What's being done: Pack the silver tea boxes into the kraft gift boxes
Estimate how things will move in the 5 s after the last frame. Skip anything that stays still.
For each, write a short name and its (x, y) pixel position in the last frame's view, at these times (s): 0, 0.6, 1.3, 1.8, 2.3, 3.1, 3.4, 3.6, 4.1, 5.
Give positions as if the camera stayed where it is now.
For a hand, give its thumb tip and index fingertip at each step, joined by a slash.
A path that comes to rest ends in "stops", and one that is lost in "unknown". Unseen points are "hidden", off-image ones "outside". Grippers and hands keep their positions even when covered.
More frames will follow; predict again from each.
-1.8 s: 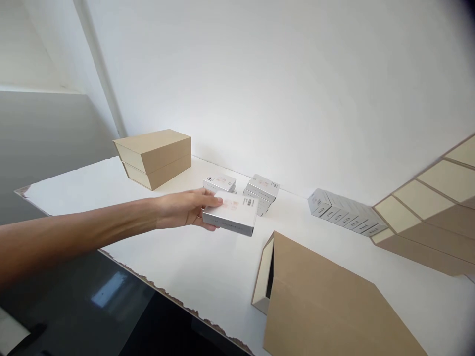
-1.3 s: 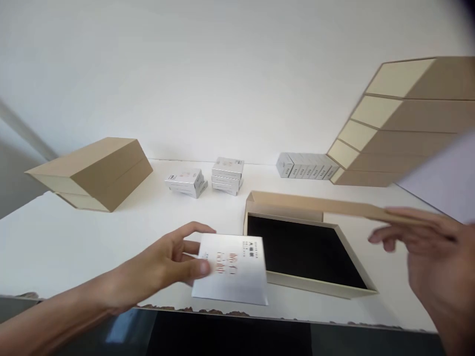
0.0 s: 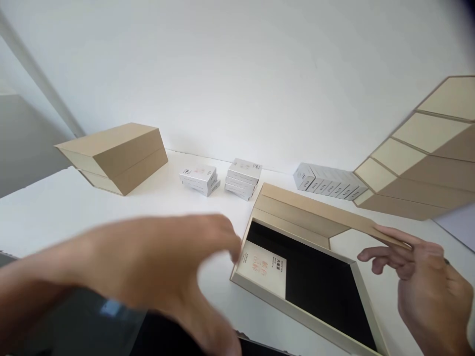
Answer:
silver tea box: (244, 170) (249, 163) (282, 281) (278, 271) (269, 277) stops
silver tea box: (198, 175) (198, 175) (198, 175) (198, 175) (198, 175) (203, 148) (195, 196) (240, 273) (347, 308) (323, 300)
kraft gift box with black lining: (308, 275) (309, 270) (314, 272) (309, 270) (302, 266) (303, 266) (304, 266) (314, 269) (308, 271) (303, 270)
left hand: (246, 301)/(252, 241) (248, 182)/(255, 157) (246, 297)/(300, 260) (263, 298)/(298, 265) (239, 326)/(271, 257) (200, 142)/(208, 132) (189, 201)/(190, 214) (231, 258)/(219, 269) (327, 262)/(311, 267) (255, 227)/(250, 232)
right hand: (421, 237)/(378, 232) (409, 246)/(374, 234) (403, 252)/(373, 237) (398, 252)/(372, 237) (388, 248)/(366, 236) unknown

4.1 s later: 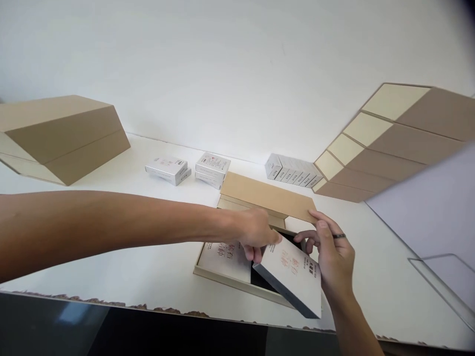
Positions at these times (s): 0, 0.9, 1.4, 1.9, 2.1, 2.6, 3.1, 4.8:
silver tea box: (226, 258) (226, 258) (226, 258) (226, 258) (226, 258) (234, 264) (241, 269) (228, 265)
silver tea box: (291, 274) (270, 270) (270, 270) (270, 270) hidden hidden hidden hidden
silver tea box: (213, 164) (213, 164) (213, 166) (211, 202) (257, 239) (284, 272) (272, 277) (274, 279)
kraft gift box with black lining: (261, 247) (257, 246) (256, 245) (258, 248) (256, 232) (257, 238) stops
left hand: (280, 238)/(268, 244) (211, 210)/(210, 216) (204, 177)/(213, 145) (220, 241)/(209, 154) (307, 332)/(321, 257) (279, 308)/(271, 255) (231, 296)/(257, 258) (261, 232)/(255, 208)
right hand: (318, 219)/(308, 211) (316, 218)/(308, 211) (312, 217)/(309, 209) (309, 214)/(307, 208) (308, 215)/(307, 207) (324, 235)/(322, 220) (277, 307)/(270, 279) (282, 313)/(268, 285)

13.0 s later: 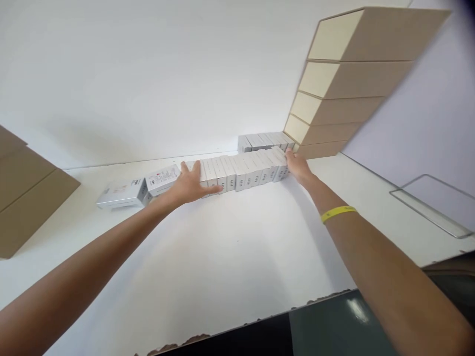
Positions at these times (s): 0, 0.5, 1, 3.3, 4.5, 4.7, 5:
row of silver tea boxes: (241, 171) (242, 166) (228, 165) (200, 161) (193, 162) (188, 162) (184, 161)
left hand: (221, 186)/(200, 166) (213, 183)/(205, 157) (196, 177)/(201, 150) (169, 174)/(161, 149) (172, 178)/(170, 155) stops

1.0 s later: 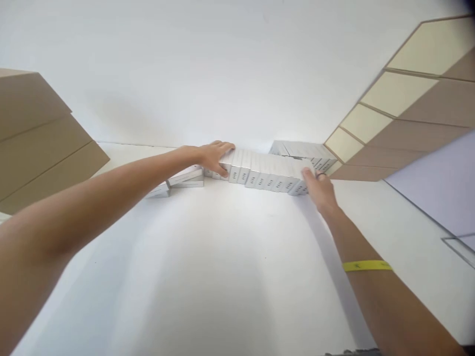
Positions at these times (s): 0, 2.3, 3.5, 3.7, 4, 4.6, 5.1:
row of silver tea boxes: (261, 170) (233, 160) (225, 159) (220, 158) (218, 157) (216, 157) (216, 161)
left hand: (227, 177)/(234, 149) (201, 168)/(195, 140) (201, 172)/(202, 147) (201, 172)/(202, 147) (202, 171)/(204, 144) (206, 171)/(208, 144) (207, 176)/(210, 149)
right hand: (303, 167)/(309, 171) (275, 156)/(286, 154) (237, 178)/(245, 162) (239, 181)/(244, 166) (226, 189)/(225, 174) (219, 177)/(223, 157) (218, 177)/(224, 157)

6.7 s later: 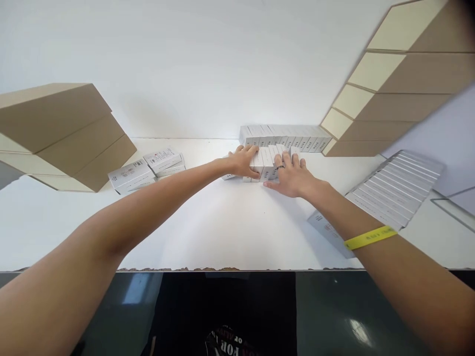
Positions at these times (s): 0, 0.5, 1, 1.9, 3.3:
row of silver tea boxes: (266, 162) (256, 161) (256, 160) (271, 153) (272, 153)
left hand: (260, 180)/(261, 153) (233, 185)/(235, 152) (236, 175)/(228, 153) (262, 163)/(253, 142) (262, 169)/(257, 148)
right hand: (262, 183)/(275, 156) (261, 174)/(270, 146) (263, 173)/(271, 146) (277, 172)/(283, 145) (277, 165)/(286, 144)

